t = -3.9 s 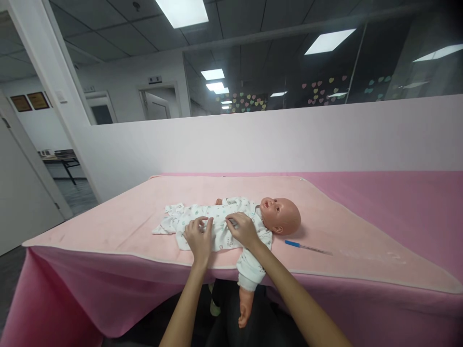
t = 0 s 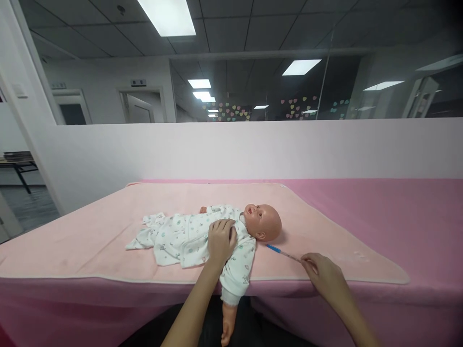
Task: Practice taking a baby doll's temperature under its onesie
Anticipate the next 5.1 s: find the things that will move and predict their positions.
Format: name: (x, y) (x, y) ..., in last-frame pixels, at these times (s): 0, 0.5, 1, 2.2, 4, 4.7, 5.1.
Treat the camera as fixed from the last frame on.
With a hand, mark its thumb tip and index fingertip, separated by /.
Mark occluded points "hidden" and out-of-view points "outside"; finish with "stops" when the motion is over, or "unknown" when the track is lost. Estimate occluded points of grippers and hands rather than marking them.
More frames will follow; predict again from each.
thermometer with blue tip: (287, 254) (274, 249) (233, 218) (279, 194) hidden (280, 253) (276, 254)
right hand: (306, 261)/(302, 263) (271, 234)/(278, 250) (261, 172)/(263, 190) (268, 198)/(266, 210) unknown

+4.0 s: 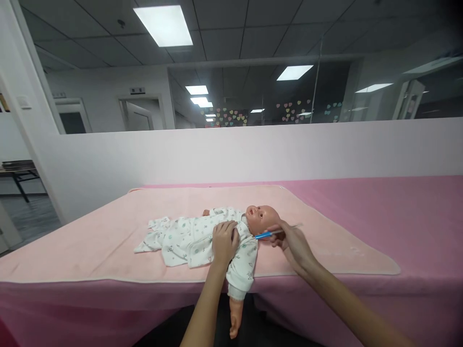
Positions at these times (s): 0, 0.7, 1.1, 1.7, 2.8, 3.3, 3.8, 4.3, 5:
left hand: (236, 230)/(239, 224) (235, 227)/(236, 218) (235, 228)/(237, 223) (234, 226)/(235, 223) (236, 227)/(236, 223) (235, 227)/(234, 226) (217, 231)/(220, 225) (221, 232)/(224, 230) (222, 229)/(223, 228)

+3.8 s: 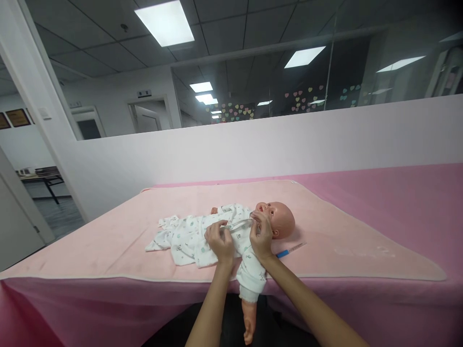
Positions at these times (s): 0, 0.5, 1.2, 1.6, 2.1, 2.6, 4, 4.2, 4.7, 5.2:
left hand: (225, 230)/(229, 224) (230, 231)/(232, 229) (230, 228)/(231, 227) (233, 230)/(234, 224) (233, 227)/(234, 223) (232, 228)/(234, 225) (219, 228)/(223, 228) (211, 232)/(215, 233) (211, 233)/(215, 233) (218, 235)/(217, 234)
right hand: (256, 223)/(252, 215) (241, 228)/(239, 229) stops

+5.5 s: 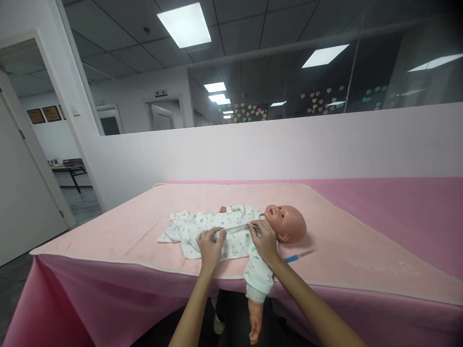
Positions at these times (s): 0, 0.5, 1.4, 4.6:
thermometer with blue tip: (300, 255) (300, 255) (294, 227) hidden
left hand: (224, 232)/(225, 231) (212, 227)/(216, 218) unknown
right hand: (251, 226)/(249, 227) (275, 239)/(268, 234) (310, 232)/(301, 232) (285, 207)/(275, 214)

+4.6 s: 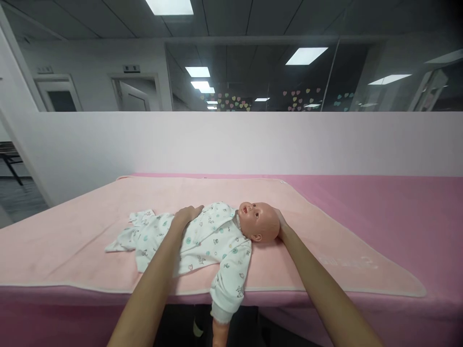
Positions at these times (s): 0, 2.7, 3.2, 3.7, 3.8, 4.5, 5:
left hand: (203, 206)/(196, 213) (202, 205)/(194, 214) (201, 205)/(194, 214) (202, 205)/(194, 214) (202, 205)/(195, 214) (201, 205)/(196, 214) (232, 223)/(229, 218)

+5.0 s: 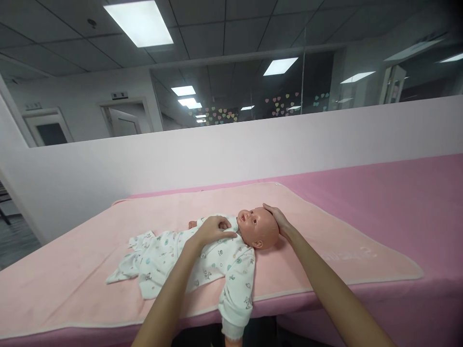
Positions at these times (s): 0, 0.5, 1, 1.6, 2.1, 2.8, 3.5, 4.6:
thermometer with blue tip: hidden hidden (232, 210) (219, 213) (284, 256) (284, 260) stops
white patterned baby onesie: (202, 257) (202, 259) (193, 260) (200, 260) (199, 260) (200, 260) (200, 259) (192, 258)
left hand: (233, 233)/(230, 229) (213, 210)/(211, 217) (212, 210)/(210, 219) (221, 219)/(219, 222) (222, 220)/(226, 221) (221, 222)/(222, 221) (226, 229)/(230, 227) (225, 234)/(229, 230)
right hand: (262, 205)/(257, 213) (233, 213)/(233, 218) (246, 211)/(243, 214) (248, 205)/(246, 220) (306, 259)/(300, 264) (227, 234)/(222, 224) (230, 232)/(224, 227) (230, 235)/(225, 233)

